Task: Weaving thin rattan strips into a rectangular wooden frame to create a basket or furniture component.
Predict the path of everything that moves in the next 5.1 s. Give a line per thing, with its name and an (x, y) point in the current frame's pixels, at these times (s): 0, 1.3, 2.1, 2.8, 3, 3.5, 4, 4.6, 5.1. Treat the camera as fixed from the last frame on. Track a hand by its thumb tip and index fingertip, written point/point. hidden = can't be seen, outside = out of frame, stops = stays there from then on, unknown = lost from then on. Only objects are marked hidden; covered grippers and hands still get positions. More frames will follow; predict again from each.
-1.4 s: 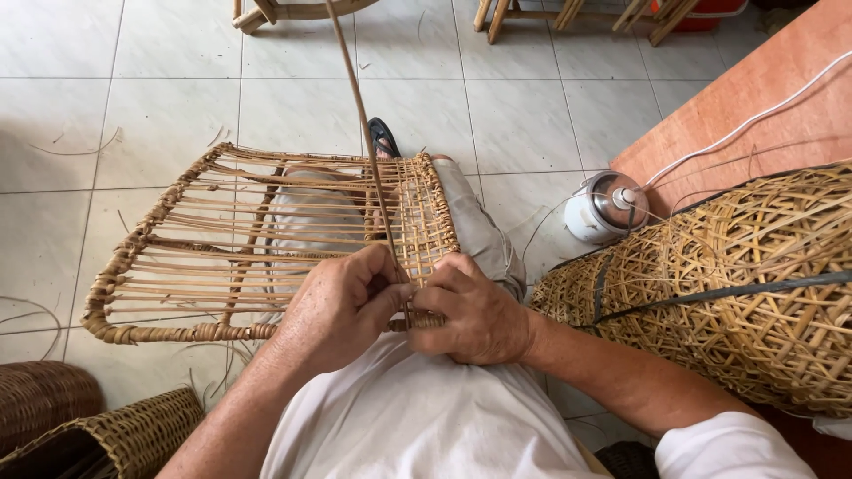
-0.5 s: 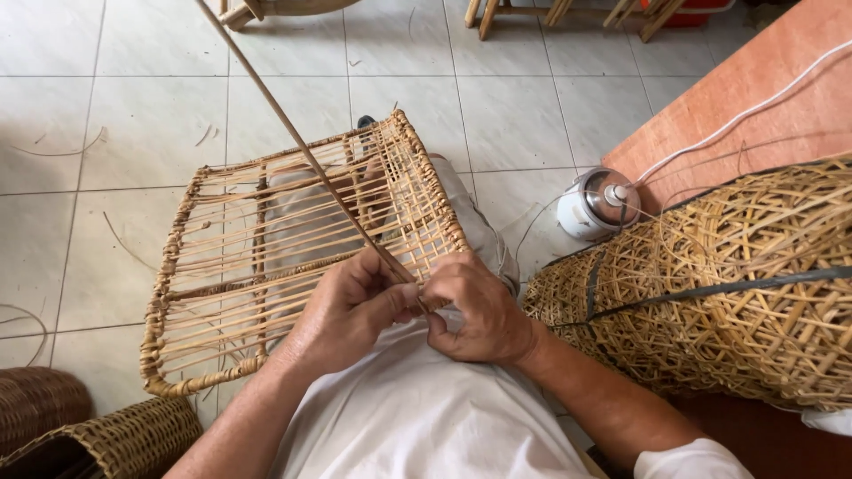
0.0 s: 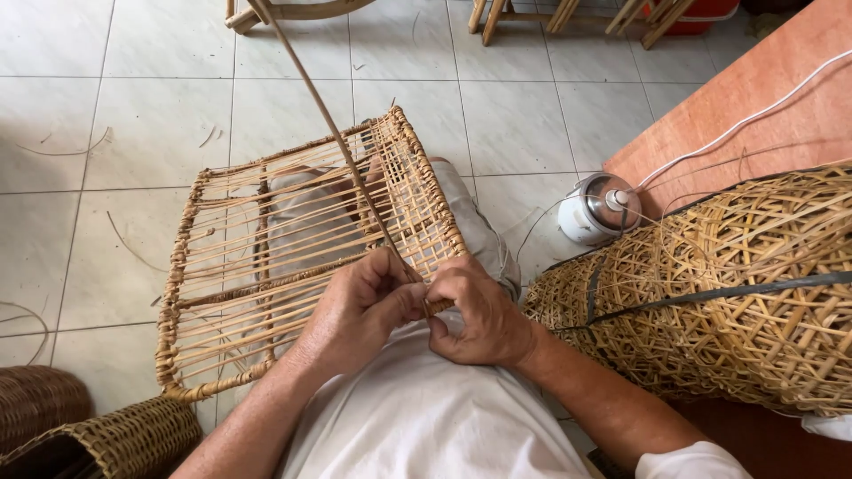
rectangular woven rattan frame: (317, 246) (300, 236) (307, 243) (303, 243) (305, 241) (303, 244) (271, 246) (245, 216) (258, 227)
thin rattan strip: (335, 133) (379, 322) (391, 434) (358, 336) (371, 383) (385, 326) (398, 176) (401, 94) (363, 112)
left hand: (423, 294)/(411, 298) (369, 277)/(381, 266) (383, 313)/(389, 321) (391, 294)/(396, 284) (384, 311)/(393, 306) (410, 313)/(410, 302) (397, 251)/(397, 186) (369, 235)/(411, 226) (400, 268)/(400, 229)
right hand: (432, 312)/(431, 294) (421, 327)/(426, 307) (420, 317)/(421, 307) (420, 317)/(421, 311) (420, 319)/(423, 314) (420, 319)/(424, 312) (421, 285)/(432, 249) (424, 248)/(446, 194) (418, 261)/(432, 209)

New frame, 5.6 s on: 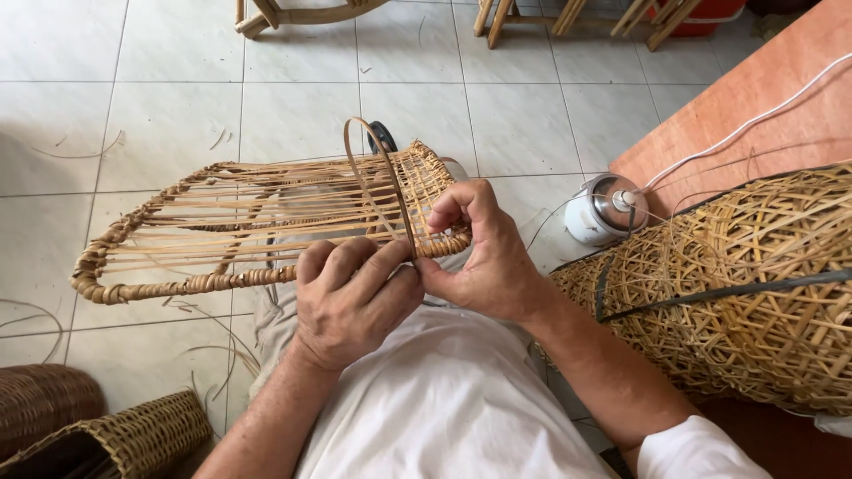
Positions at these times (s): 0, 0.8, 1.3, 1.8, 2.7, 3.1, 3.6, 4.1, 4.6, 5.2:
rectangular woven rattan frame: (286, 220) (292, 229) (290, 230) (289, 234) (294, 253) (314, 254) (307, 255) stops
thin rattan strip: (362, 124) (396, 215) (385, 364) (343, 378) (413, 378) (425, 378) (422, 374) (414, 374) (416, 376) (427, 369)
left hand: (418, 267)/(406, 274) (420, 348)/(412, 340) (395, 459)/outside (335, 381)/(349, 339) (401, 467)/(378, 478) (418, 456)/(397, 471) (417, 454)/(401, 468) (414, 446)/(400, 465) (410, 440)/(391, 456) (424, 437)/(411, 446)
right hand: (416, 258)/(440, 214) (422, 280)/(436, 235) (418, 287)/(399, 263) (413, 289)/(392, 264) (418, 329)/(408, 315) (425, 337)/(422, 335) (432, 330)/(424, 323) (443, 336)/(424, 324) (439, 331)/(431, 320) (442, 334)/(432, 325)

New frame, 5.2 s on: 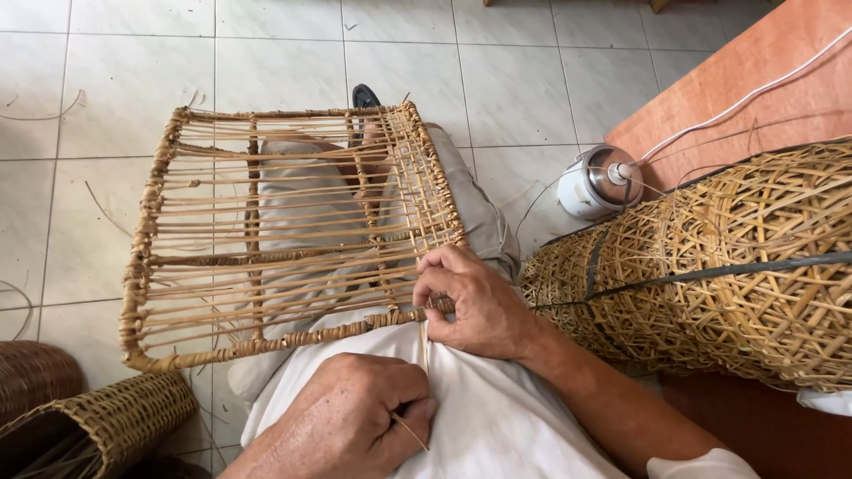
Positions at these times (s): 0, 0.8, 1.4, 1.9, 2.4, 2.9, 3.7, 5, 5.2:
rectangular woven rattan frame: (296, 224) (288, 214) (315, 210) (309, 206) (306, 191) (296, 199) (303, 198) (317, 203) (316, 205)
thin rattan strip: (426, 353) (427, 235) (423, 232) (419, 225) (407, 205) (403, 173) stops
left hand: (418, 419)/(405, 428) (450, 270)/(427, 285) (412, 218)/(407, 224) (405, 206)/(401, 212) (381, 195)/(382, 191) (383, 290)/(379, 276) (426, 222)/(402, 164) (285, 262)/(248, 214) (214, 272)/(180, 258)
right hand: (436, 314)/(426, 306) (431, 310)/(424, 273) (465, 270)/(482, 210) (439, 271)/(436, 255) (438, 270)/(436, 250) (437, 271)/(430, 257) (440, 273)/(438, 273) (449, 276)/(447, 261) (450, 272)/(452, 261)

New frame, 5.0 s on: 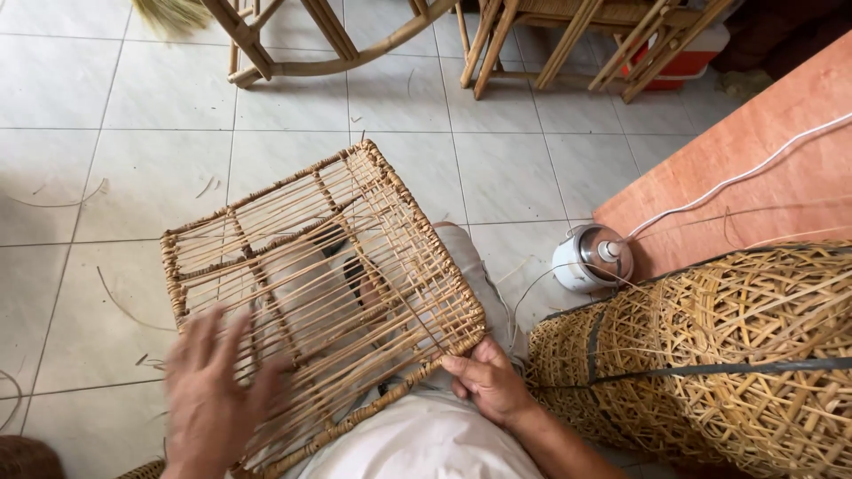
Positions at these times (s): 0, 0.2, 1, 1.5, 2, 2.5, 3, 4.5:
rectangular woven rattan frame: (319, 295) (319, 296) (334, 317) (338, 313) (320, 299) (313, 297) (315, 299) (308, 305)
thin rattan strip: (409, 303) (409, 303) (409, 303) (409, 303) (429, 313) (423, 299) (394, 262) (490, 373)
left hand: (288, 361)/(253, 312) (214, 370)/(180, 352) (213, 375)/(234, 380) (217, 371)/(234, 382) (395, 322)/(411, 297) (407, 287)/(401, 282) (321, 202)/(323, 203) (435, 385)/(441, 371)
right hand: (450, 366)/(448, 349) (451, 360)/(453, 347) (463, 362)/(455, 339) (468, 358)/(462, 317) (456, 348)/(449, 318) (450, 342)/(443, 316) (452, 348)/(448, 328) (442, 353)/(432, 320)

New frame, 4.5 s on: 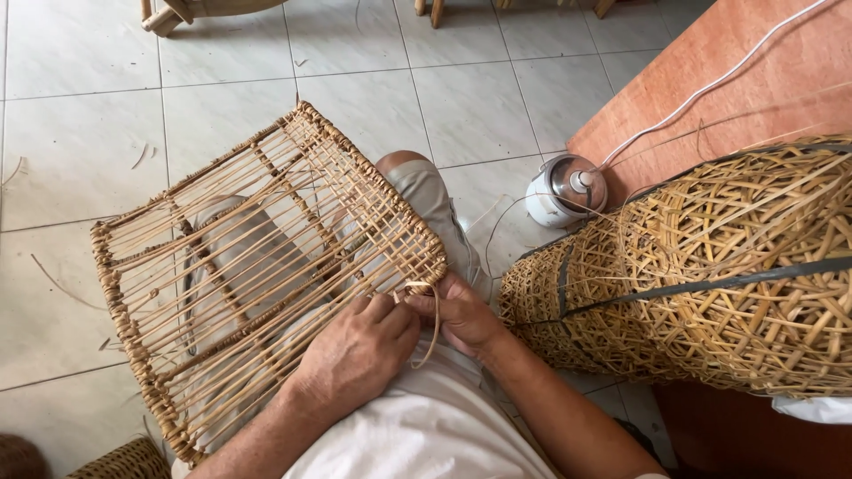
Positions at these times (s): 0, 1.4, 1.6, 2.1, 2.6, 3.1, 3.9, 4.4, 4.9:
thin rattan strip: (437, 319) (435, 316) (434, 315) (413, 311) (395, 297) (397, 305) (381, 284) (373, 272) (364, 264)
left hand: (403, 339)/(409, 324) (414, 340)/(414, 329) (413, 342)/(413, 329) (410, 332)/(414, 320) (396, 323)/(400, 317) (401, 315)/(399, 313) (403, 306)/(406, 290) (398, 276)/(409, 272) (371, 260)/(389, 253)
right hand: (410, 306)/(399, 274) (414, 304)/(406, 275) (412, 304)/(403, 278) (412, 304)/(400, 271) (411, 296)/(405, 268) (411, 293)/(405, 265) (414, 289)/(411, 256) stops

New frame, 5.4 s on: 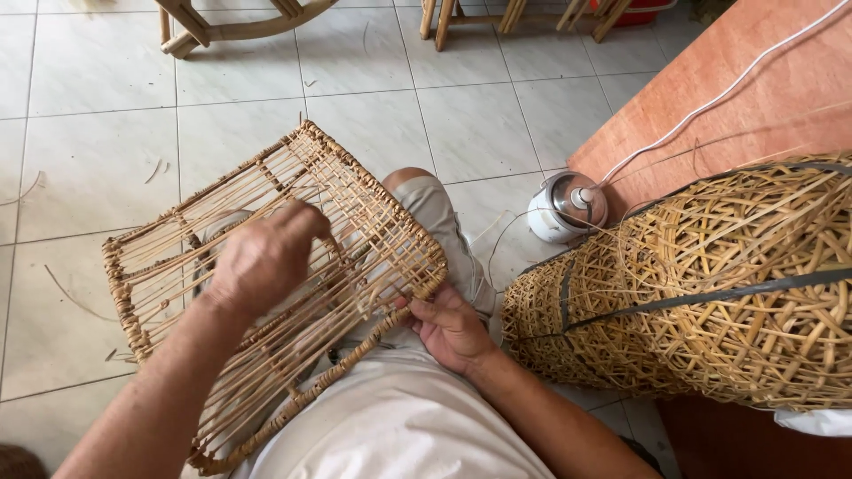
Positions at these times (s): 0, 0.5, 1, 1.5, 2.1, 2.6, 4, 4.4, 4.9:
thin rattan strip: (343, 263) (325, 246) (286, 247) (282, 243) (277, 250) (276, 251) (356, 266) (295, 263) (308, 287)
left hand: (305, 226)/(323, 230) (220, 180)/(243, 128) (385, 302)/(380, 295) (389, 289)/(386, 284) (387, 293)/(386, 283) (390, 291)/(385, 282) (323, 264)/(326, 260) (197, 272)/(194, 264) (297, 344)/(295, 323)
right hand: (415, 301)/(413, 275) (414, 316)/(413, 282) (412, 307)/(410, 273) (406, 316)/(405, 269) (409, 308)/(406, 281) (400, 289)/(396, 286) (397, 296)/(400, 285) (401, 299)/(399, 289) (396, 294)/(401, 289)

